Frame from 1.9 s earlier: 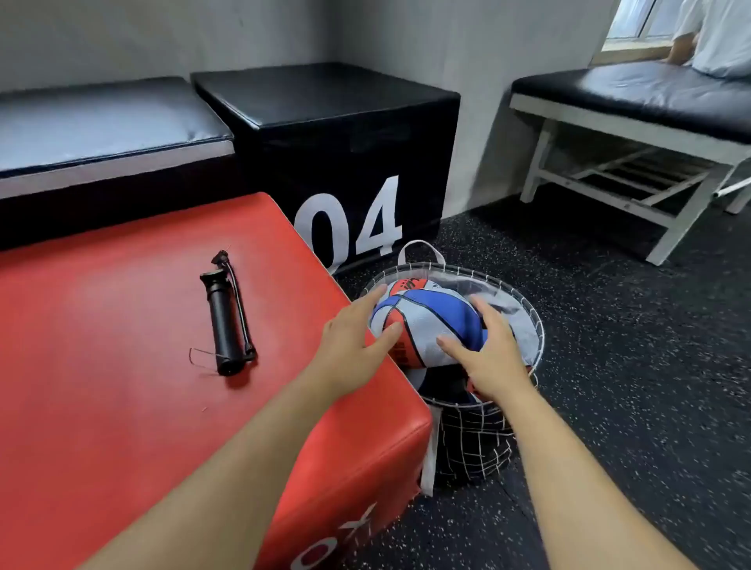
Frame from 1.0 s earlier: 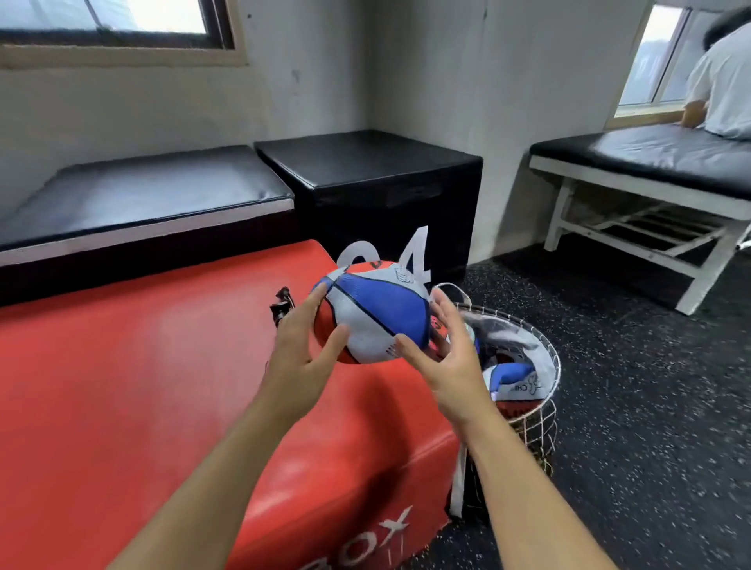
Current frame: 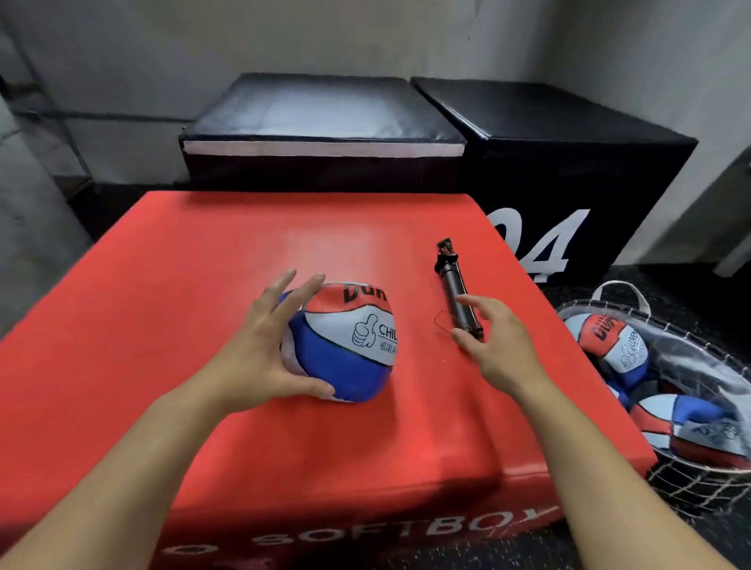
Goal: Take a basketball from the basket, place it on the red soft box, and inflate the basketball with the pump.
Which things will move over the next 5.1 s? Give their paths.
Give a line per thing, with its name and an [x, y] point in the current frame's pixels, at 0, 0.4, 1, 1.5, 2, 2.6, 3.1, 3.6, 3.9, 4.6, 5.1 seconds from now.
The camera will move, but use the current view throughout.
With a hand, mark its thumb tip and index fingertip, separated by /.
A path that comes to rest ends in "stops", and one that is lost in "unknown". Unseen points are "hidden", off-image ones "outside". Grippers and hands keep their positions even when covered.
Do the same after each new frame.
red, white and blue basketball: [340, 342] [340, 334] [351, 351] [321, 326] [283, 315] [298, 315] [292, 315] [298, 306] [311, 309] stops
black hand pump with hose: [458, 294] [452, 306] [437, 325] [419, 315] [445, 347] [500, 364] [475, 361] [483, 362] [454, 377] [450, 390] [448, 389]
left hand: [335, 393]/[322, 276] [331, 375]/[323, 296] [311, 296]/[330, 335] [316, 315]/[302, 266] [296, 317]/[281, 264] [318, 329]/[302, 265] [315, 321]/[299, 263] [325, 329]/[307, 270] [337, 338]/[322, 280] [344, 332]/[333, 281] [344, 333]/[333, 283]
right hand: [451, 334]/[454, 302] [445, 355]/[456, 357] [433, 345]/[438, 306] [406, 320]/[397, 290] [457, 368]/[438, 330] [388, 366]/[370, 333] [384, 364]/[365, 325] [376, 365]/[378, 337] [403, 296]/[377, 298] [399, 291]/[369, 310] [391, 292]/[368, 321]

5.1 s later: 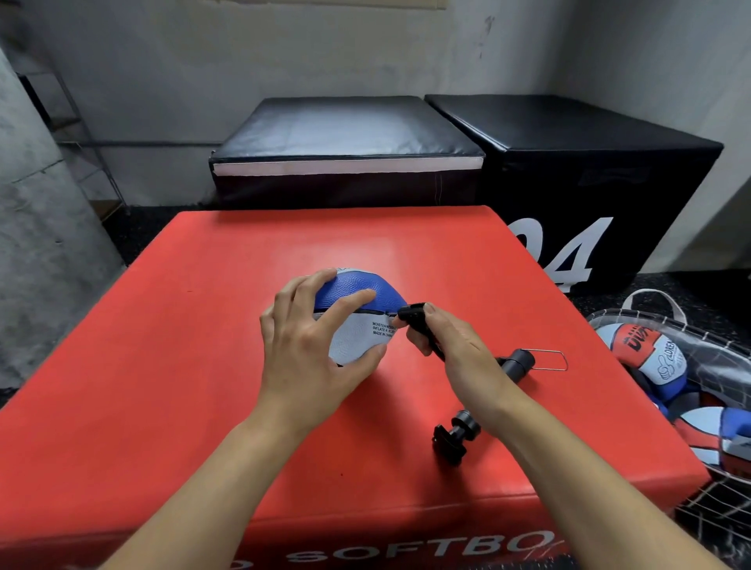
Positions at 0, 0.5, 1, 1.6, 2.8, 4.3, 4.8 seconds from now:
red, white and blue basketball: [352, 319] [344, 320] [340, 321] [330, 318] [322, 320] stops
black hand pump with hose: [487, 400] [478, 406] [468, 402] [414, 403] [419, 390] [442, 387] [418, 382]
left hand: [380, 344]/[368, 295] [364, 334]/[356, 305] [363, 331]/[355, 306] [307, 282]/[293, 269] [458, 392]/[455, 347] [459, 398]/[460, 354] [445, 385]/[449, 339]
right hand: [427, 303]/[402, 332] [399, 304]/[392, 317] [386, 300]/[392, 314] [446, 438]/[388, 414] [453, 371]/[442, 327] [574, 277]/[572, 257] [451, 352]/[445, 336]

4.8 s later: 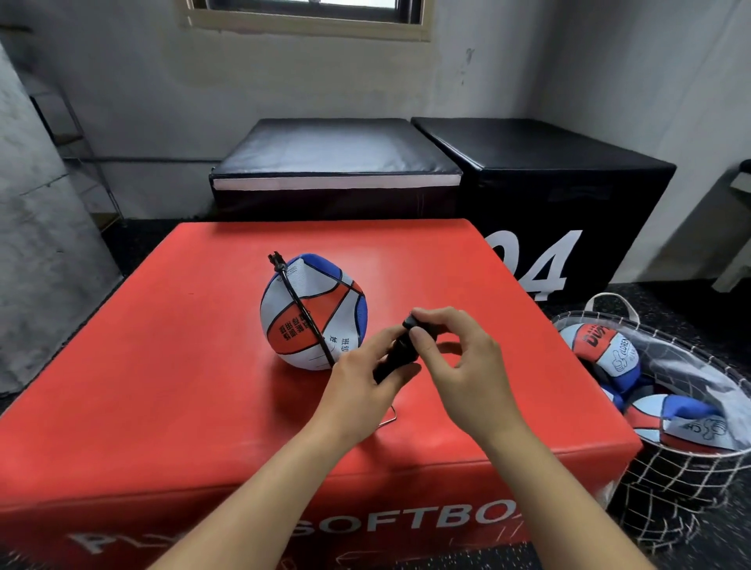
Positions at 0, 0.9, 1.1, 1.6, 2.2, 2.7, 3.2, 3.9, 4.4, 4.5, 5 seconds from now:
black hand pump with hose: [391, 362] [385, 358] [396, 361] [409, 359] [403, 360] [417, 363] [410, 364] [418, 363] [407, 365] [413, 367] [420, 369]
left hand: [413, 364]/[416, 325] [408, 362]/[408, 325] [417, 365]/[417, 326] [426, 372]/[426, 336] [403, 374]/[421, 324] [408, 382]/[434, 336] [411, 381]/[434, 333] [408, 383]/[433, 341] [405, 380]/[425, 334] [409, 382]/[433, 338] [409, 385]/[437, 343]
right hand: [416, 333]/[410, 319] [409, 326]/[404, 313] [420, 330]/[416, 317] [512, 261]/[505, 247] [437, 322]/[430, 309] [531, 274]/[521, 261] [441, 336]/[438, 323] [501, 295]/[515, 263] [437, 345]/[435, 322] [446, 347]/[445, 330] [528, 293]/[531, 273]

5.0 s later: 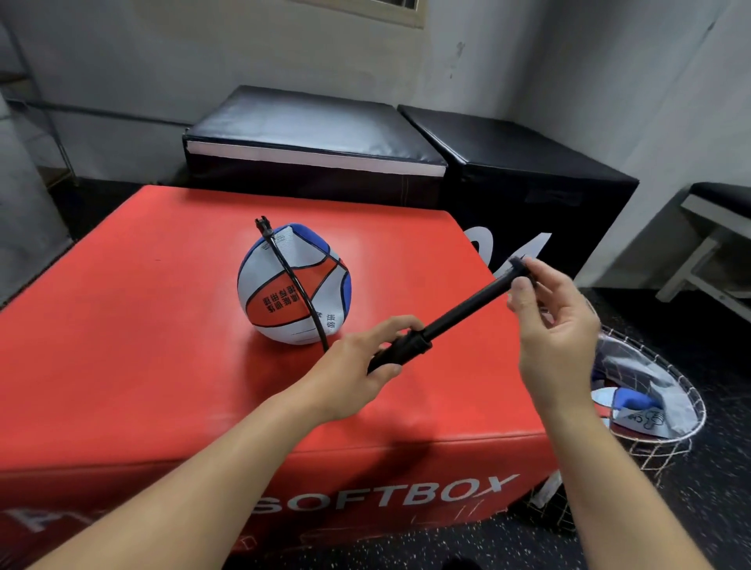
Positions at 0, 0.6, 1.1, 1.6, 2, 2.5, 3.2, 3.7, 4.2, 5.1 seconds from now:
black hand pump with hose: [404, 349] [388, 345] [408, 351] [384, 340] [404, 349] [397, 342] [398, 348] [390, 344] [392, 346] [385, 338]
left hand: [392, 365]/[424, 323] [383, 361]/[407, 316] [395, 367]/[428, 325] [378, 361]/[399, 311] [394, 366]/[423, 322] [385, 364]/[412, 321] [390, 365]/[418, 321] [380, 365]/[406, 318] [387, 365]/[412, 318] [378, 361]/[399, 311]
right hand: [518, 280]/[521, 260] [420, 321]/[423, 305] [540, 277]/[545, 260] [414, 310]/[413, 296] [476, 309]/[478, 290] [477, 282]/[480, 261] [454, 310]/[459, 292] [470, 275]/[471, 255] [424, 325]/[426, 307] [422, 298]/[422, 285]

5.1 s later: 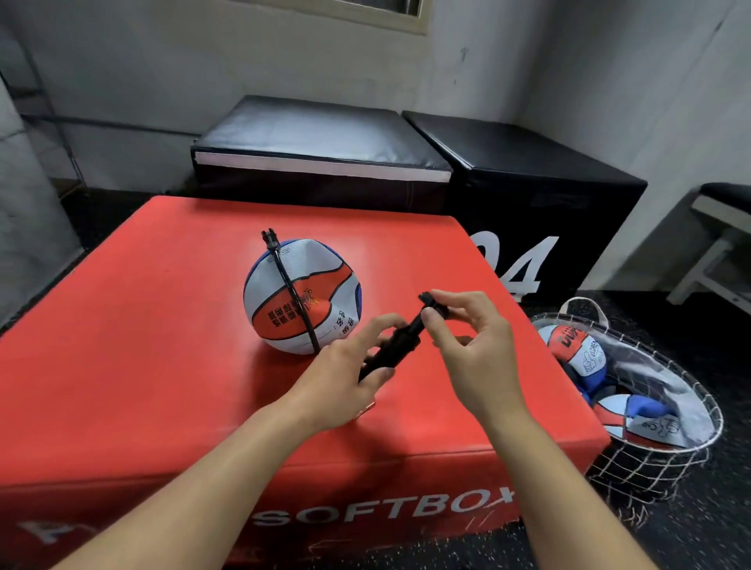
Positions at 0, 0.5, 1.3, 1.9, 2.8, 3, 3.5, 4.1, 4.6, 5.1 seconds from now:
black hand pump with hose: [393, 349] [406, 356] [394, 354] [414, 365] [407, 359] [414, 363] [393, 352] [421, 368] [399, 355] [409, 363]
left hand: [385, 372]/[406, 322] [398, 377]/[423, 331] [389, 374]/[411, 326] [406, 382]/[433, 336] [399, 378]/[426, 334] [403, 382]/[430, 336] [387, 373]/[409, 327] [409, 386]/[439, 342] [391, 376]/[414, 332] [404, 380]/[428, 333]
right hand: [430, 308]/[430, 295] [453, 326]/[456, 308] [426, 324]/[423, 308] [554, 282]/[550, 270] [452, 327]/[453, 310] [526, 293]/[529, 278] [433, 308]/[440, 292] [542, 300]/[543, 287] [451, 305]/[458, 290] [456, 332]/[455, 321]

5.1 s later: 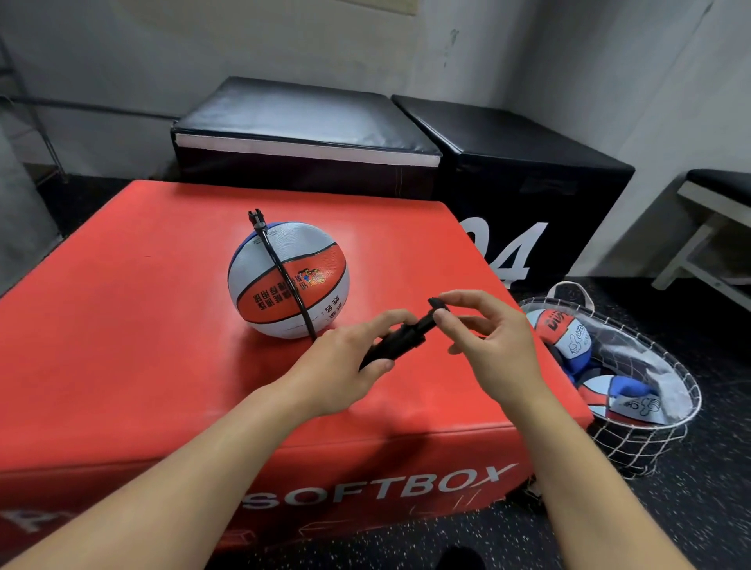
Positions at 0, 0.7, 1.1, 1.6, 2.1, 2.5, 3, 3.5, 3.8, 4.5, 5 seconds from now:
black hand pump with hose: [394, 344] [382, 335] [388, 339] [391, 340] [374, 336] [397, 342] [382, 335] [383, 340] [398, 345] [379, 339] [399, 347]
left hand: [390, 361]/[414, 314] [373, 357]/[396, 311] [380, 358]/[408, 314] [380, 359]/[406, 314] [371, 352]/[393, 306] [388, 360]/[414, 314] [376, 356]/[398, 311] [377, 358]/[401, 311] [388, 364]/[417, 319] [377, 356]/[399, 309] [389, 364]/[418, 320]
right hand: [442, 312]/[441, 302] [433, 285]/[430, 276] [424, 318]/[428, 300] [505, 255]/[504, 240] [399, 311]/[403, 288] [474, 292]/[476, 272] [440, 281]/[447, 261] [415, 318]/[420, 301] [497, 286]/[502, 269] [409, 310]/[409, 294] [489, 291]/[491, 278]

